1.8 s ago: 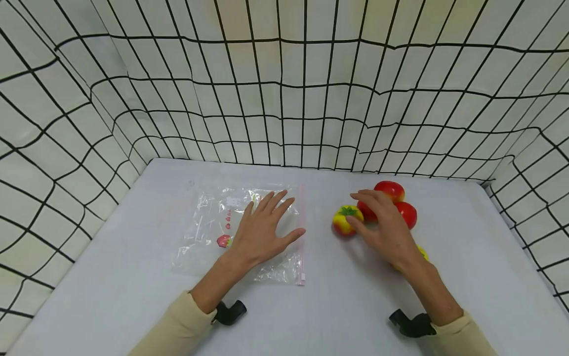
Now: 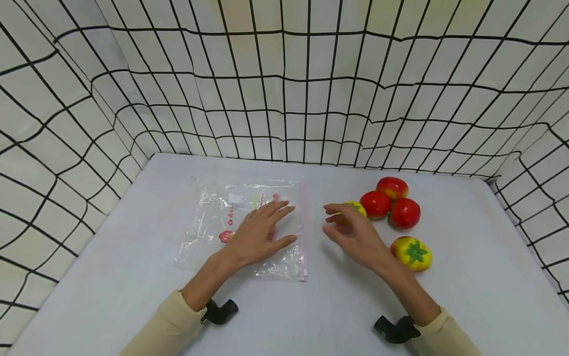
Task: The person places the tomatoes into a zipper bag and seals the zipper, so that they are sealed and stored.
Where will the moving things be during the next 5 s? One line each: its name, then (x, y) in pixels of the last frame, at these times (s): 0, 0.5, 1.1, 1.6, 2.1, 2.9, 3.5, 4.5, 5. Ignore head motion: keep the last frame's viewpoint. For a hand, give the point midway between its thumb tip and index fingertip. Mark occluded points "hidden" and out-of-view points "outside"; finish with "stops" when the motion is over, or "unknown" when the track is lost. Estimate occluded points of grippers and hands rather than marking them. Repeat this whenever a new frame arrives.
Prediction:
left hand: (283, 222) (282, 227) (279, 234) (279, 233) (280, 234) (279, 232) (275, 228) (275, 225) (272, 222)
right hand: (312, 219) (304, 226) (298, 229) (296, 228) (291, 227) (291, 228) (291, 225) (290, 218) (289, 216)

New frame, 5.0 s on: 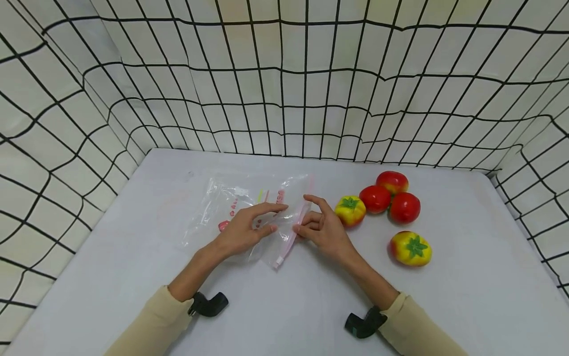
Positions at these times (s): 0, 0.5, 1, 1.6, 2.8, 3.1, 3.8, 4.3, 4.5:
clear zipper bag: (247, 219) (247, 217) (249, 214) (250, 212) (249, 203) stops
left hand: (270, 218) (269, 214) (269, 214) (274, 212) (264, 212) (265, 215) (266, 212) (267, 208) (264, 205)
right hand: (288, 212) (290, 210) (291, 211) (292, 211) (289, 202) stops

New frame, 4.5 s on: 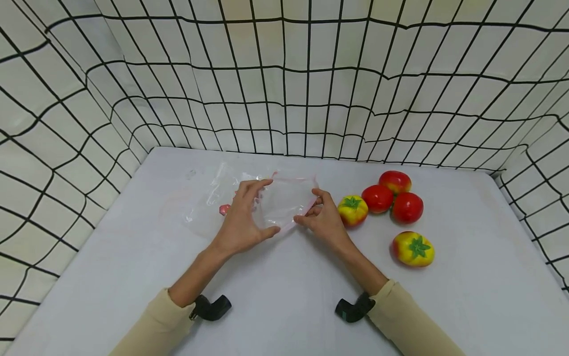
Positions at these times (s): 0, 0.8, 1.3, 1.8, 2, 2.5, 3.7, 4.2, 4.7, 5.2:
yellow-red tomato: (352, 211) (352, 211) (352, 211) (352, 211) (352, 211) (352, 211) (353, 211) (345, 211) (342, 212) (339, 213)
right hand: (293, 203) (293, 207) (296, 204) (312, 194) (321, 192) (337, 191) (347, 199) (339, 206) (333, 209) (328, 211)

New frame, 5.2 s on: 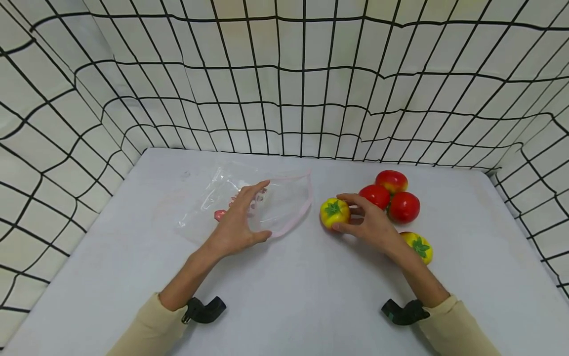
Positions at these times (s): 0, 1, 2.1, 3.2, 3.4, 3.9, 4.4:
yellow-red tomato: (335, 214) (331, 200) (315, 200) (302, 199) (299, 198) (298, 198) (294, 199)
right hand: (325, 212) (324, 200) (311, 200) (296, 200) (295, 199) stops

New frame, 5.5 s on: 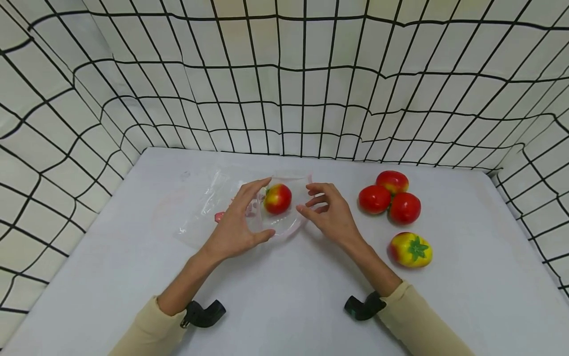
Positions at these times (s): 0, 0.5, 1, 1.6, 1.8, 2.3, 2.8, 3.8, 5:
right hand: (291, 198) (299, 196) (312, 192) (330, 189) (338, 187) (350, 183) (358, 184) (364, 185) (359, 191)

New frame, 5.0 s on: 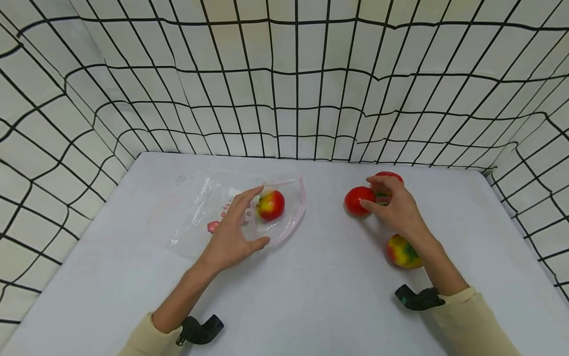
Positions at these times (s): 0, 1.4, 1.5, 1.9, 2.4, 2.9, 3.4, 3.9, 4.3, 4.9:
red tomato: (360, 201) (353, 198) (351, 198) (348, 199) (345, 198) (341, 195) (334, 194) (327, 193) (323, 194) (317, 196)
right hand: (354, 192) (344, 198) (343, 199) (339, 200) (337, 198) (336, 194) (331, 194) (323, 196) (320, 196) (315, 200)

